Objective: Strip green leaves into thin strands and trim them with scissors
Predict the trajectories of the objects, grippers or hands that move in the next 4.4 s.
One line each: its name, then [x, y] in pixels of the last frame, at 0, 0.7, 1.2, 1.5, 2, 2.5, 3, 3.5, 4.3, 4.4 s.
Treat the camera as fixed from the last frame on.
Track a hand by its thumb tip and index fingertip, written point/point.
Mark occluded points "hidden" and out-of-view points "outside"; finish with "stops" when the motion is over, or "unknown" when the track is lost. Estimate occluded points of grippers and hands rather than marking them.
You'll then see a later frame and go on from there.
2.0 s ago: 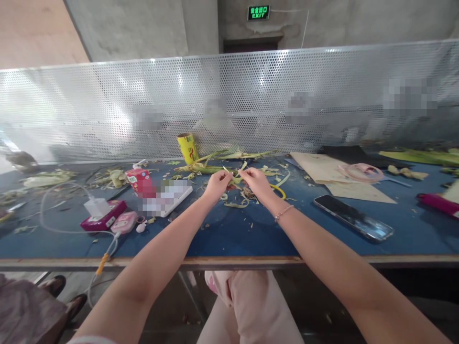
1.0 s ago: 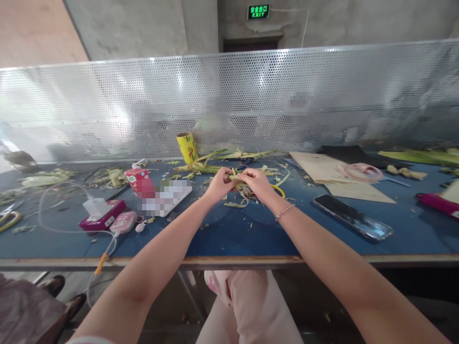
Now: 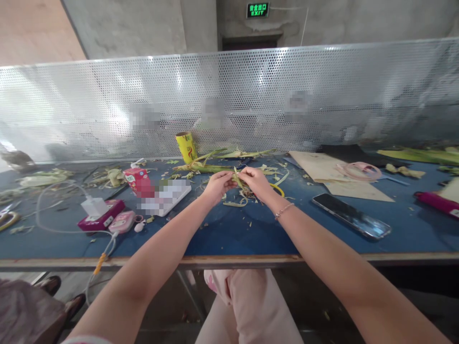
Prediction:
left hand: [235, 173]/[235, 175] [239, 174]/[234, 178] [239, 173]/[235, 178] [232, 171]/[232, 175] [232, 171]/[231, 174] [232, 172]/[232, 175] [229, 172]/[229, 174] [230, 172]/[230, 174] [225, 170]/[226, 171] [222, 169]/[223, 169]
right hand: [238, 174]/[243, 180] [239, 167]/[240, 176] [241, 166]/[239, 170] [236, 168]/[237, 174] [236, 170]/[238, 173] [235, 171]/[240, 175] [232, 171]/[238, 176] [239, 166]/[246, 178] [246, 163]/[252, 174] [245, 163]/[252, 174]

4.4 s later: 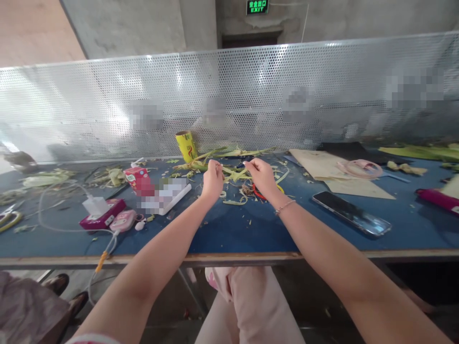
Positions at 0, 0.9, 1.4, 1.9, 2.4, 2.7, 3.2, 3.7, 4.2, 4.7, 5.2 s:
left hand: [221, 168]/[222, 168] [224, 167]/[222, 167] [229, 164]/[226, 169] [231, 167]/[231, 175] [223, 163]/[221, 174] [233, 167]/[229, 176] [216, 161]/[214, 172] [229, 161]/[224, 172] [212, 157]/[211, 169] [226, 159]/[221, 171] [211, 159]/[211, 168]
right hand: [244, 162]/[251, 172] [242, 163]/[239, 181] [239, 163]/[241, 172] [238, 166]/[235, 173] [233, 168]/[229, 173] [241, 163]/[237, 169] [236, 163]/[234, 169] [246, 160]/[243, 167] [240, 161]/[237, 165] [246, 161]/[244, 167] [240, 162]/[239, 169]

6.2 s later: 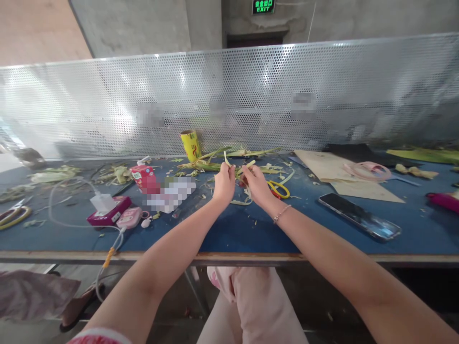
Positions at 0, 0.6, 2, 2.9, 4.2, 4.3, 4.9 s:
left hand: [233, 168]/[233, 172] [234, 169]/[234, 174] [232, 165]/[231, 172] [245, 171]/[242, 174] [239, 169]/[231, 174] [237, 168]/[231, 173] [242, 173]/[240, 174]
right hand: [241, 165]/[243, 172] [240, 167]/[245, 175] [239, 165]/[244, 172] [248, 164]/[253, 170] [253, 173]/[244, 163] [249, 177]/[239, 165] [241, 174]/[242, 174]

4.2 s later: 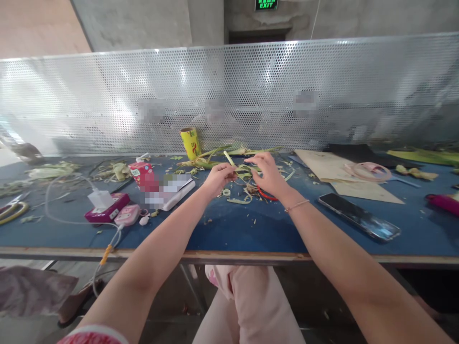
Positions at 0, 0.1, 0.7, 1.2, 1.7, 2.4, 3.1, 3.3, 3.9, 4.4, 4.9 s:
left hand: [238, 167]/[230, 172] [237, 166]/[230, 171] [242, 171]/[239, 173] [244, 175]/[241, 177] [242, 169]/[235, 175] [246, 179]/[241, 183] [243, 165]/[243, 174] [242, 166]/[237, 176] [244, 169]/[240, 175] [242, 169]/[239, 175] [241, 170]/[237, 171]
right hand: [253, 171]/[244, 162] [249, 176]/[238, 164] [241, 172]/[242, 172] [243, 166]/[246, 170] [244, 170]/[248, 174] [244, 170]/[243, 163] [239, 172]/[240, 173] [238, 170]/[243, 170] [247, 160]/[242, 166] [243, 173]/[248, 181] [245, 170]/[251, 178]

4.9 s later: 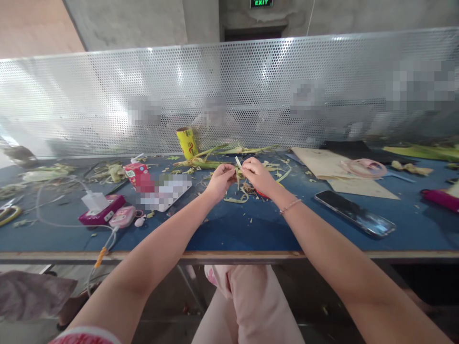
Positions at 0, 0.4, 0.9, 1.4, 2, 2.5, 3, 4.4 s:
left hand: [236, 169]/[233, 171] [238, 170]/[233, 169] [238, 170]/[235, 171] [232, 168]/[232, 172] [232, 170]/[231, 173] [227, 166]/[226, 169] [228, 166]/[228, 166] [233, 167]/[231, 172]
right hand: [241, 169]/[247, 177] [242, 166]/[246, 174] [240, 169]/[245, 177] [241, 163]/[240, 165] [243, 161]/[242, 168] [236, 165]/[238, 172] [241, 161]/[242, 168] [243, 163]/[242, 169]

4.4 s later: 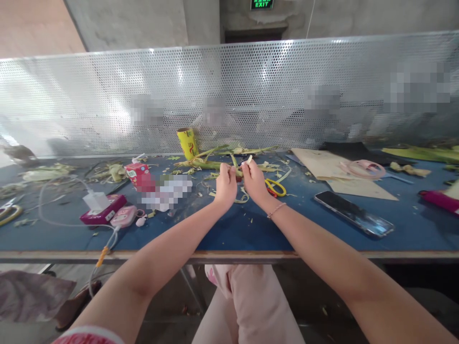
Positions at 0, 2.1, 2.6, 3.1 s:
left hand: [234, 167]/[232, 172] [223, 162]/[219, 168] stops

